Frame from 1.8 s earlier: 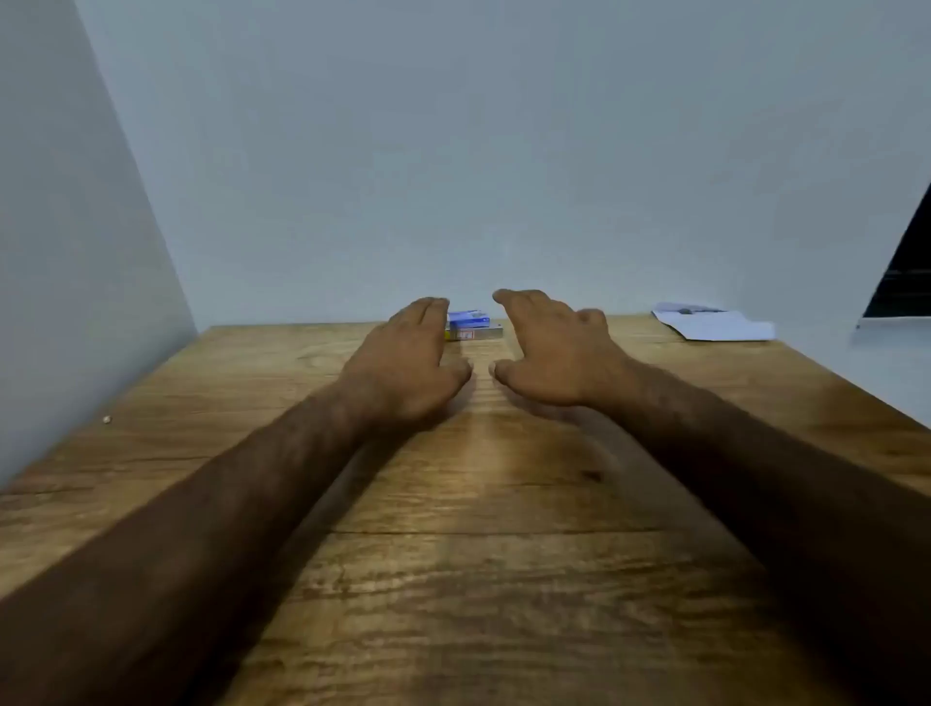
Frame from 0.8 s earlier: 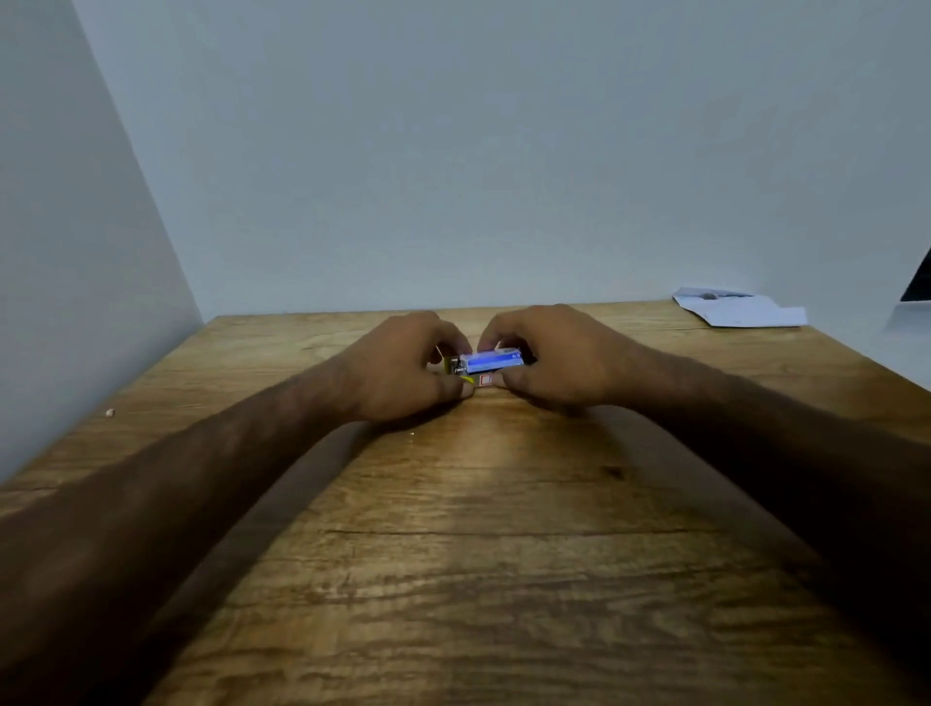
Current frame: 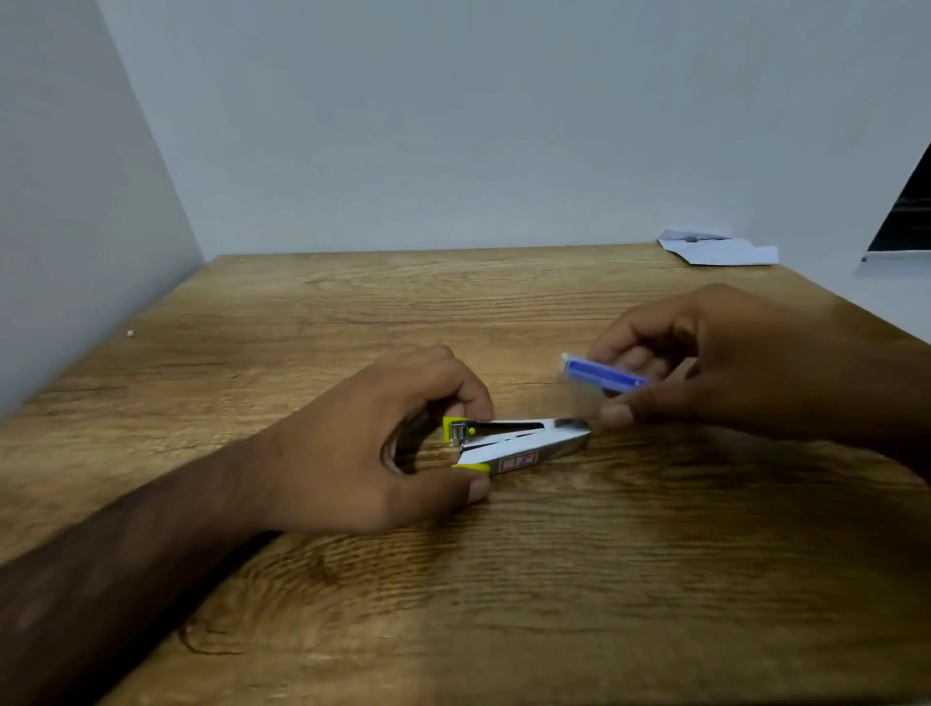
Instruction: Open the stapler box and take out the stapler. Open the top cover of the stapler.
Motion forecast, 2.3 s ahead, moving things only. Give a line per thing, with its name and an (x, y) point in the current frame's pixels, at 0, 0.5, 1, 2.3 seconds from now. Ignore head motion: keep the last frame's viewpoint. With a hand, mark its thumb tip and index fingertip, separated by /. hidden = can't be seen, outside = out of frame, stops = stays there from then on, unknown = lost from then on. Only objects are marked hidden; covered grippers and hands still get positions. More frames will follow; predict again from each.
small blue staple box: (605, 376) (587, 394) (588, 394) (579, 366)
left hand: (491, 486)/(489, 431) (479, 480)/(486, 432) (542, 385)/(533, 356) (489, 420)/(493, 404)
right hand: (612, 432)/(577, 375) (605, 445)/(563, 386) (608, 433)/(557, 379) (588, 361)/(575, 327)

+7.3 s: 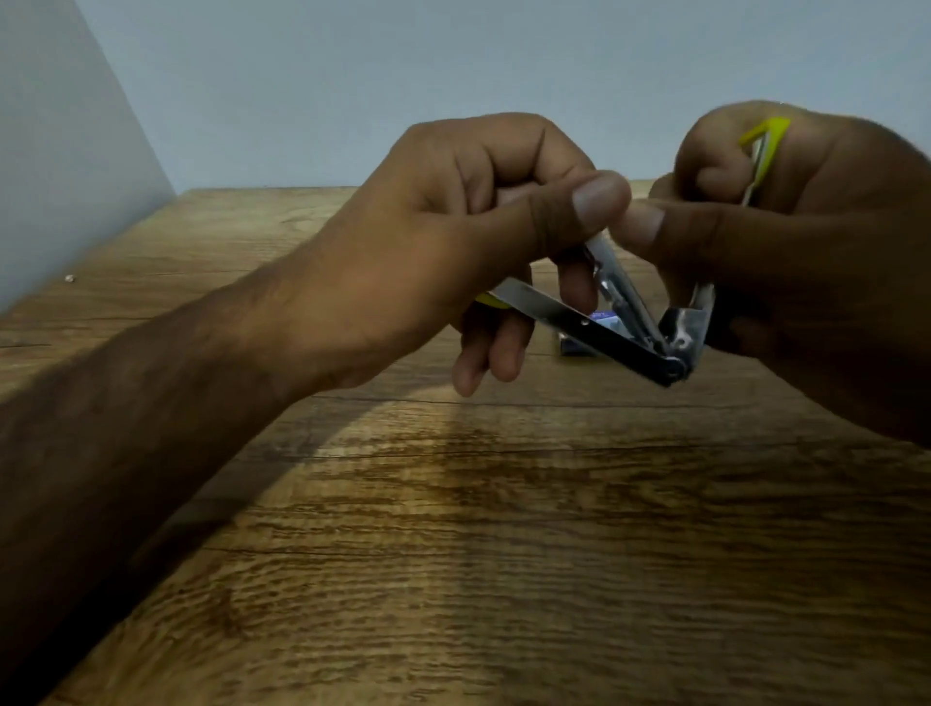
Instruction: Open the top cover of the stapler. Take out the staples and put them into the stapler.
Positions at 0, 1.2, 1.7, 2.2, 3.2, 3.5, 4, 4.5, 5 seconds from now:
silver stapler with yellow tips: (658, 329) (534, 331) (457, 422) (444, 417) (473, 381) (469, 389) (463, 391) (465, 390) (524, 354)

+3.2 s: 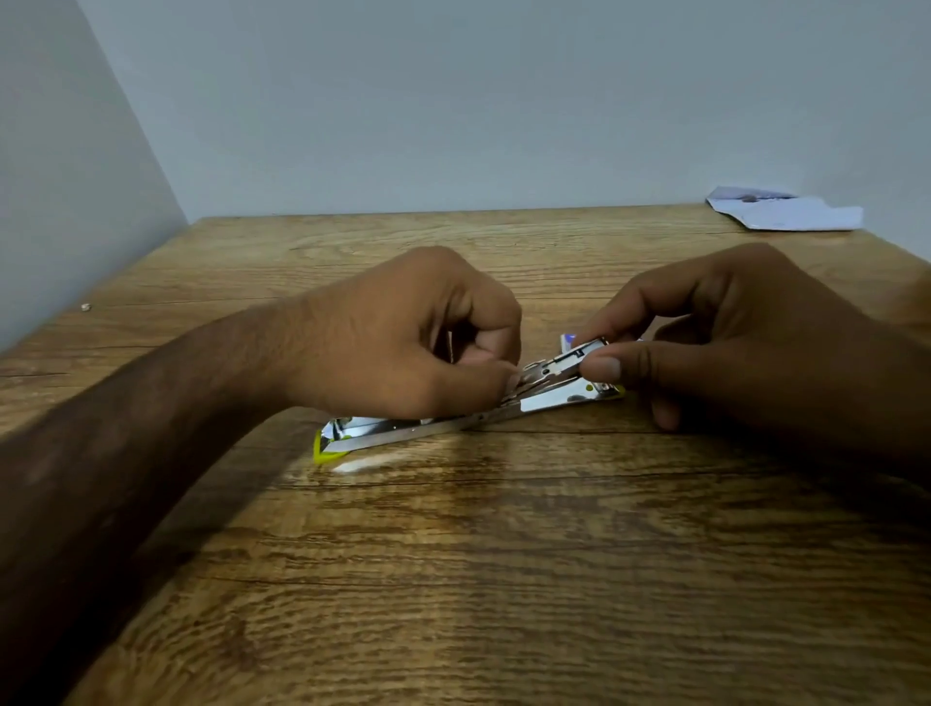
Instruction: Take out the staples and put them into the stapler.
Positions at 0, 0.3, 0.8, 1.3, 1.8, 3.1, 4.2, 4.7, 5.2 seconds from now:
silver stapler with yellow tips: (480, 410) (476, 418) (470, 420) (472, 419) (529, 383) (487, 402) (491, 425) (501, 427) (501, 428)
left hand: (512, 370)/(461, 379) (550, 376)/(587, 347) (556, 365)/(546, 364) (530, 356)/(512, 346) (514, 367)/(584, 329) (529, 355)/(560, 351) (554, 357)/(529, 351) (558, 356)/(534, 348) (559, 351)/(538, 346)
right hand: (589, 364)/(569, 347) (577, 369)/(569, 351) (580, 365)/(568, 351) (575, 363)/(568, 351) (576, 354)/(577, 339) (591, 339)/(579, 324) (567, 368)/(558, 347) (561, 352)/(565, 351) (572, 317)/(567, 345)

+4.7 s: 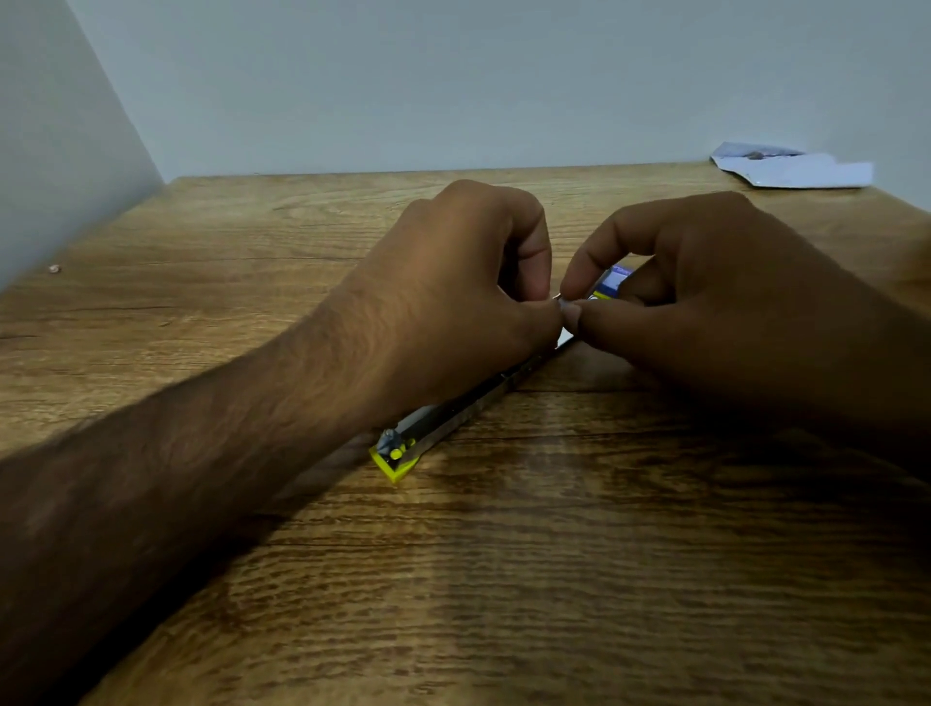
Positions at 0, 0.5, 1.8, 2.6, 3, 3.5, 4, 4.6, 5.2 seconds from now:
silver stapler with yellow tips: (498, 384) (498, 386) (547, 358) (532, 352) (524, 338) (495, 339) (476, 353) stops
small blue staple box: (617, 281) (617, 281) (617, 281) (617, 281) (617, 281) (617, 281) (655, 277) (737, 352) (732, 365)
left hand: (557, 312)/(533, 303) (559, 307)/(536, 301) (555, 289)/(536, 267) (557, 321)/(591, 313) (541, 351)/(562, 303) (483, 378)/(535, 291) (616, 274)/(619, 234) (821, 385)/(718, 327) (789, 430)/(722, 393)
right hand: (561, 305)/(566, 306) (572, 272)/(567, 301) outside (628, 326)/(594, 261) (646, 334)/(589, 283) (613, 304)/(605, 260) (693, 303)/(659, 254) (811, 376)/(750, 329) (855, 386)/(784, 341)

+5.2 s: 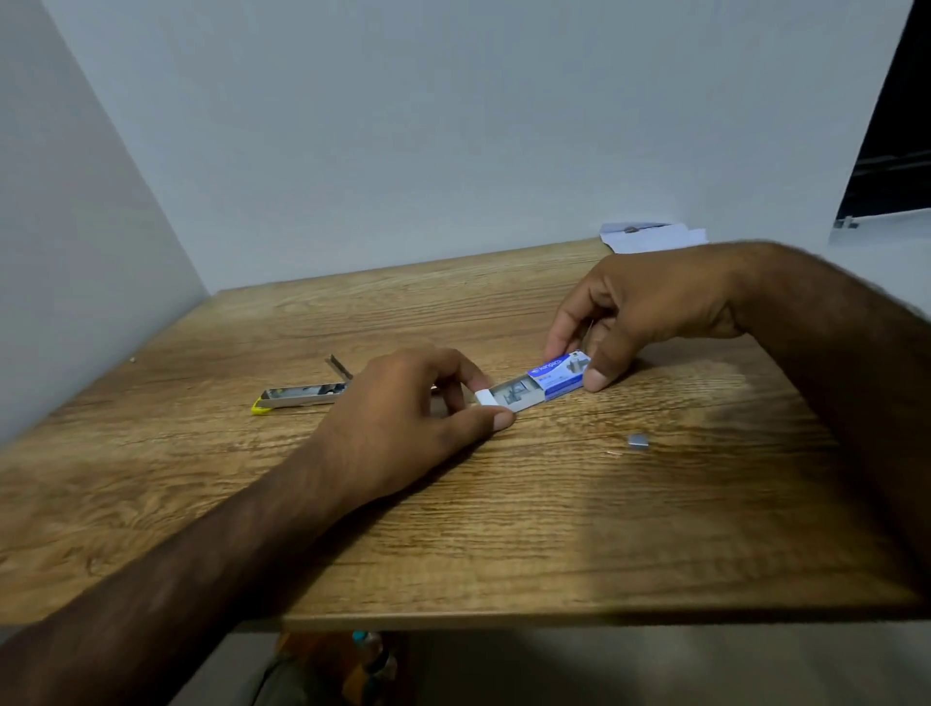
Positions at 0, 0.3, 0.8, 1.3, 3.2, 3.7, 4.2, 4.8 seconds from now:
silver stapler with yellow tips: (320, 390) (320, 390) (320, 390) (320, 390) (320, 390) (320, 390) (338, 380) (350, 383)
small blue staple box: (540, 383) (546, 382) (524, 399) (522, 392) stops
small silver strip of staples: hidden hidden hidden hidden hidden (368, 345) (378, 357) (388, 366)
right hand: (596, 388)/(554, 363) (550, 356)/(525, 329) (495, 391)/(483, 389) (506, 382)/(506, 386) unknown

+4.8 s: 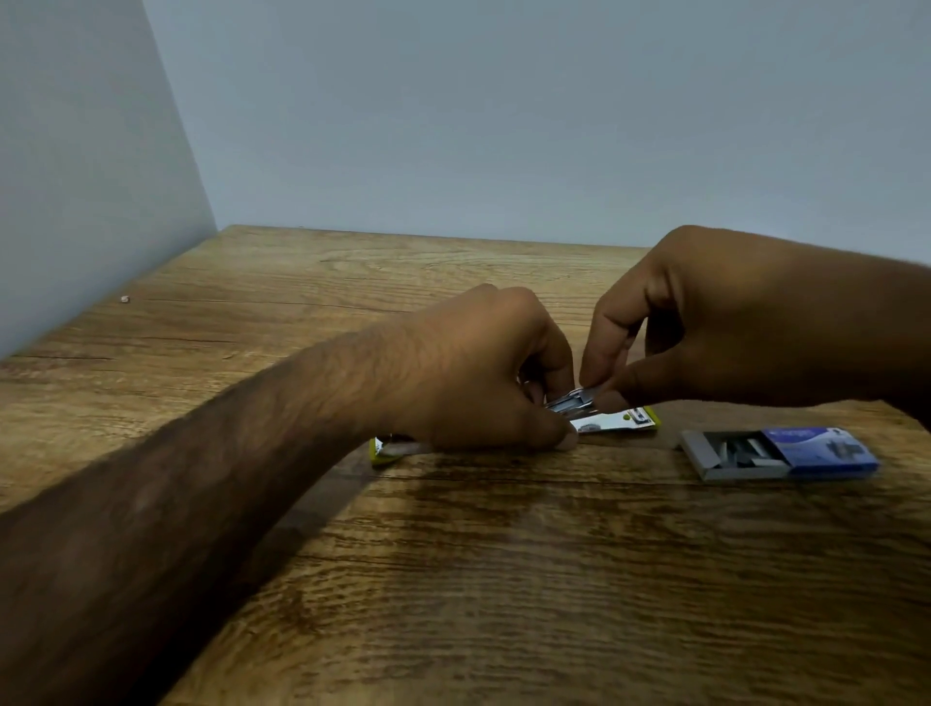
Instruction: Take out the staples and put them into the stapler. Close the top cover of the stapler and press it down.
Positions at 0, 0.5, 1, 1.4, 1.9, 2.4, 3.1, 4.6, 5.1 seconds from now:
silver stapler with yellow tips: (560, 418) (561, 418) (558, 419) (531, 427) (528, 404) (531, 408) (530, 402) (552, 384) (592, 341)
left hand: (583, 434)/(570, 413) (583, 437)/(569, 413) (584, 438)/(564, 418) (538, 461)/(547, 424) (515, 421)/(535, 397) (514, 427)/(539, 396) (511, 422)/(530, 396) (526, 402)/(519, 387) (554, 315)/(545, 263)
right hand: (586, 400)/(583, 394) (607, 407)/(582, 387) (597, 412)/(582, 374) (596, 411)/(564, 393) (595, 393)/(531, 377) (601, 393)/(533, 388) (621, 386)/(579, 377) (628, 375)/(617, 346) (670, 337)/(648, 313)

